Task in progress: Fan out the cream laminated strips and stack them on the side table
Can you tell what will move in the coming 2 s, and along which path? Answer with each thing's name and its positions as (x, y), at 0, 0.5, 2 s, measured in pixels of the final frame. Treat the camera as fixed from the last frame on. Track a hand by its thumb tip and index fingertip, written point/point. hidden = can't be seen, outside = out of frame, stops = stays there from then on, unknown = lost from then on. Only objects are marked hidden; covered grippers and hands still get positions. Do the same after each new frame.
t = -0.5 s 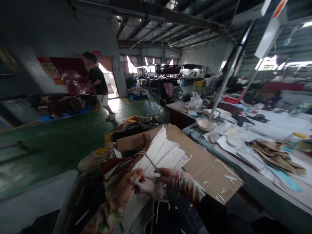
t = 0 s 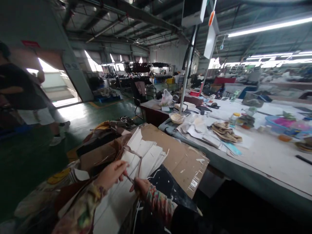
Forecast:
pinkish-beige cloth tie strip: (133, 174) (129, 178) (171, 165)
left hand: (129, 163)/(127, 167) (130, 179)/(136, 182) (144, 155)/(152, 151)

